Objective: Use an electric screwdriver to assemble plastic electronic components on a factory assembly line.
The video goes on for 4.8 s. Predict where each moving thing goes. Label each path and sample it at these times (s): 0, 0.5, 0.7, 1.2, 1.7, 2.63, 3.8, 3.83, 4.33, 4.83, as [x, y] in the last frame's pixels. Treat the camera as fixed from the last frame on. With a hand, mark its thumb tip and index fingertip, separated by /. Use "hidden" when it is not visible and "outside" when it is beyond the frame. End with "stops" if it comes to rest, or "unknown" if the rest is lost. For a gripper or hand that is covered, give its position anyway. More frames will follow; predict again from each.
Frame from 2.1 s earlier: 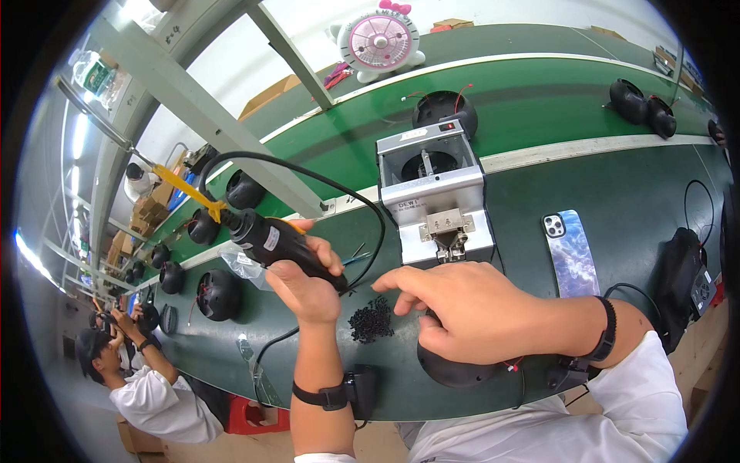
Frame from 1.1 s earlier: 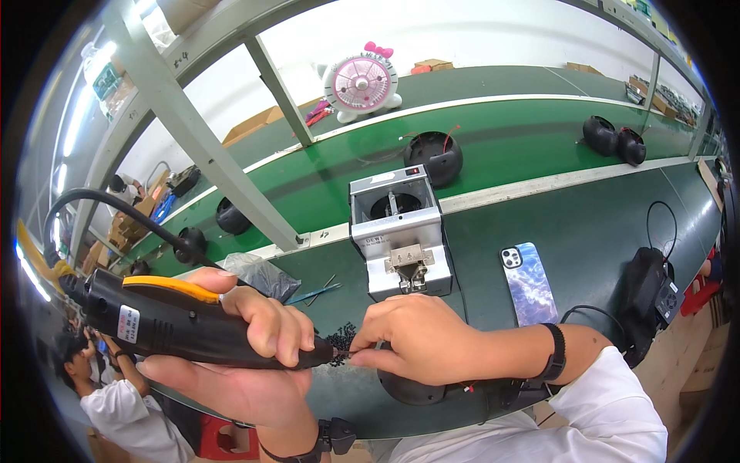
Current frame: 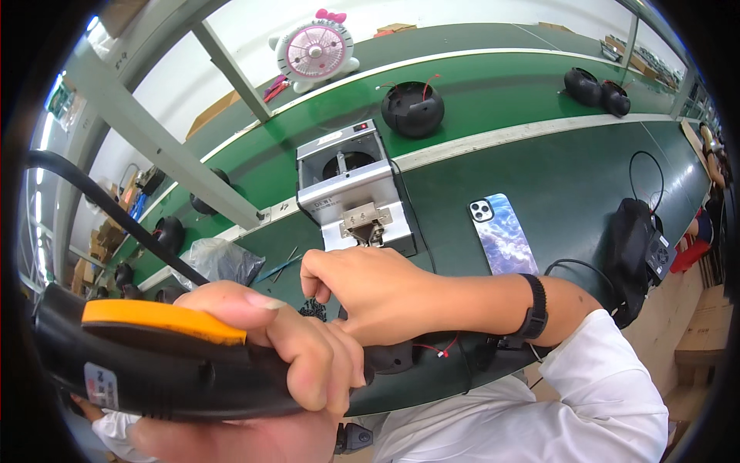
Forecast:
black electric screwdriver with yellow lever: [185, 361] [250, 327] [278, 362] [310, 372] [157, 306] [196, 289] [183, 186] stops
round black plastic housing with wires: [384, 347] [374, 347] [375, 348] [397, 342] [422, 335] [393, 135] [409, 98] stops
round black plastic housing with wires: [413, 109] [413, 109] [413, 109] [413, 109] [413, 109] [413, 109] [370, 273] [336, 330] [203, 384] [165, 370]
left hand: [124, 424]/[232, 280] [171, 402]/[290, 266] [221, 447]/[301, 300] [395, 429]/[353, 316] [190, 353]/[216, 236] [226, 295]/[216, 257] [341, 396]/[249, 297] [356, 417]/[255, 311] [244, 397]/[195, 390] [184, 361]/[148, 370]
right hand: [331, 332]/[323, 289] [323, 326]/[317, 283] [319, 332]/[319, 289] [351, 343]/[339, 295] [444, 388]/[382, 340] [372, 101]/[390, 116] [431, 321]/[302, 247] [425, 345]/[293, 284] [325, 392]/[271, 332] [338, 366]/[331, 355]

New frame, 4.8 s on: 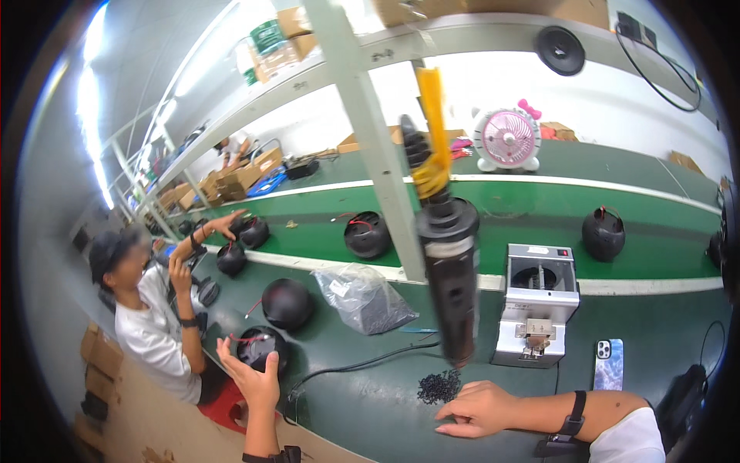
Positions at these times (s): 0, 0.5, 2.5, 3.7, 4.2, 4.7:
black electric screwdriver with yellow lever: [451, 278] [451, 278] [371, 243] [328, 322] [336, 310] [387, 358]
round black plastic housing with wires: [367, 235] [363, 238] [489, 440] [501, 442] [502, 445] [520, 427]
left hand: [276, 352]/[229, 337] [379, 250]/[377, 211] [414, 284]/[402, 246] [225, 366]/[397, 308] [224, 378]/[406, 317] [302, 438]/[470, 349]
right hand: [441, 432]/[441, 421] [439, 431]/[445, 421] [459, 427]/[480, 420] [463, 411]/[461, 392] [462, 422]/[472, 406] [495, 438]/[504, 386]

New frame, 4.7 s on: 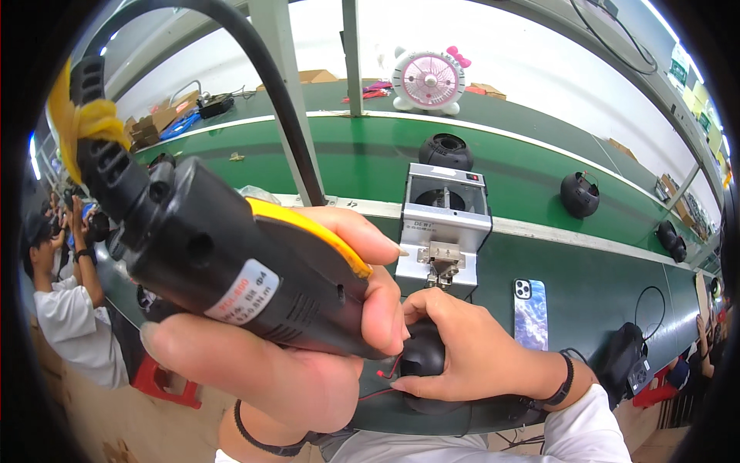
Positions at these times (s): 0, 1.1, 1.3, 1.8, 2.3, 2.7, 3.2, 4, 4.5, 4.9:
black electric screwdriver with yellow lever: [266, 278] [425, 293] [389, 272] [249, 303] [239, 276] [251, 286] [334, 293] [410, 357] [421, 325] [446, 224]
round black plastic housing with wires: [432, 365] [416, 357] [417, 362] [436, 347] [427, 379] [431, 376] [432, 369] [423, 373] [428, 363] [421, 340]
left hand: [112, 337]/[336, 234] [458, 300]/[422, 275] [366, 286]/[381, 241] [192, 326]/[266, 275] [117, 288]/[257, 225] [73, 275]/[259, 195] [95, 339]/[376, 237] [306, 360]/[456, 287] [335, 405]/[464, 272] [414, 258]/[464, 236]
right hand: [406, 378]/[408, 314] [390, 360]/[400, 302] [394, 358]/[395, 305] [397, 397]/[404, 389] [380, 375]/[365, 336] [382, 359]/[379, 346] [387, 376]/[389, 362] [400, 454]/[423, 444] [389, 436]/[396, 423] [385, 390]/[390, 380]

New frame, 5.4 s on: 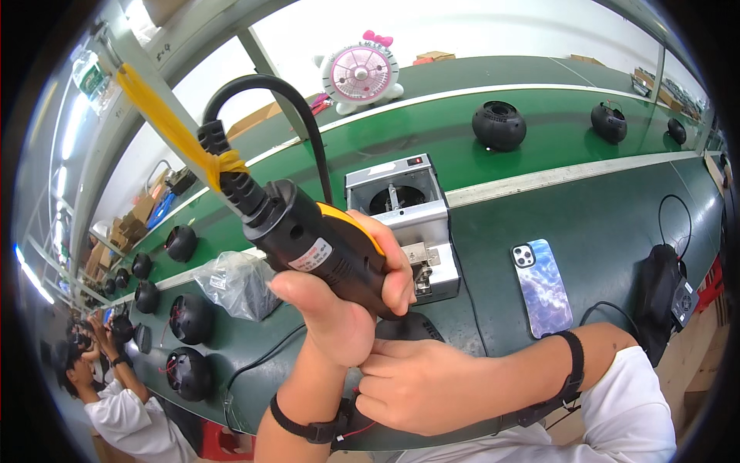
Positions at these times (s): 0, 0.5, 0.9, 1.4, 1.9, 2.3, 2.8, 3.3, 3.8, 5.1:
black electric screwdriver with yellow lever: [324, 249] [216, 309] [212, 321] [223, 313] [143, 348] [143, 358] [171, 417] [308, 383] [258, 378] [132, 377]
round black plastic housing with wires: [407, 350] [408, 368] [415, 375] [418, 378] [426, 377] [421, 379] stops
left hand: [238, 294]/[381, 248] [168, 327]/[237, 284] [172, 348]/[235, 296] [193, 328]/[243, 292] [88, 387]/[159, 295] [77, 387]/[144, 290] unknown
right hand: [391, 408]/[390, 396] [366, 413]/[381, 386] [350, 377]/[348, 361] [353, 384]/[347, 373] [345, 372]/[342, 355] [341, 372]/[339, 353] [373, 361]/[351, 335] [378, 369]/[370, 346] [365, 353]/[360, 332] [332, 390]/[337, 375]

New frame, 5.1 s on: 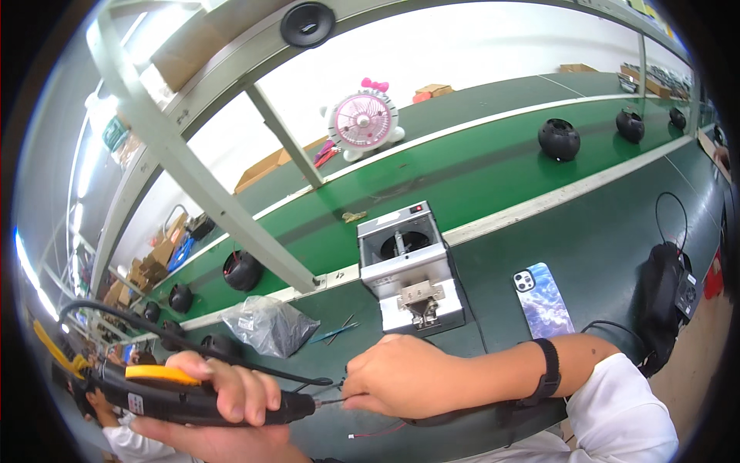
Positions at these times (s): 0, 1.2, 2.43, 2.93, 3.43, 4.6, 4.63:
black electric screwdriver with yellow lever: [185, 396] [303, 344] [201, 384] [207, 366] [211, 363] [295, 353] [299, 355]
round black plastic housing with wires: [430, 396] [421, 390] [428, 414] [419, 408] [421, 406] stops
left hand: [131, 416]/[188, 360] [281, 386]/[406, 282] [132, 423]/[189, 369] [139, 410]/[215, 345] [142, 411]/[226, 343] [227, 401]/[370, 327] [235, 403]/[375, 331]
right hand: [353, 410]/[358, 397] [346, 356]/[352, 350] [366, 416]/[356, 404] [363, 397]/[357, 385] [366, 401]/[373, 386] [379, 385]/[376, 372] [378, 386]/[375, 373]

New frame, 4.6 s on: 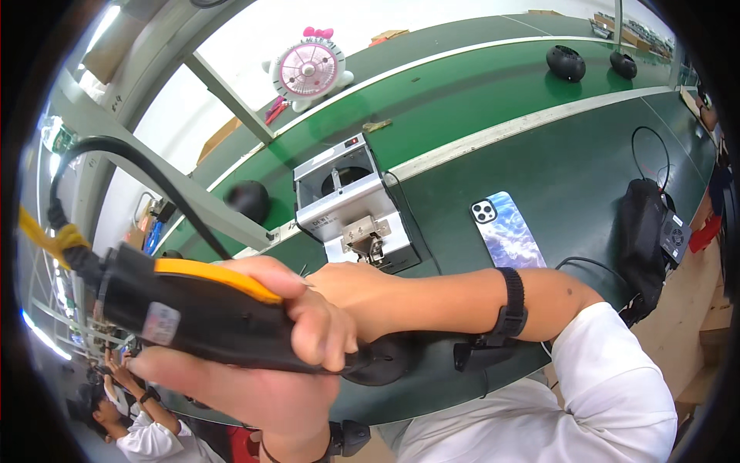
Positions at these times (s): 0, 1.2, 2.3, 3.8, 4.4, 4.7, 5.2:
black electric screwdriver with yellow lever: [222, 315] [176, 319] [277, 212] stops
round black plastic housing with wires: [373, 355] [409, 342] [440, 110] [447, 96] stops
round black plastic housing with wires: [246, 203] [246, 203] [287, 165] [411, 355] [419, 372] [417, 363] [407, 350]
left hand: [130, 364]/[272, 276] [125, 391]/[206, 253] [305, 180]/[274, 151] [327, 405]/[288, 365] unknown
right hand: [330, 341]/[327, 327] [420, 380]/[384, 329] [435, 129]/[449, 100] [391, 389]/[354, 344] [372, 391]/[372, 351] [354, 383]/[386, 354] [369, 380]/[366, 346]

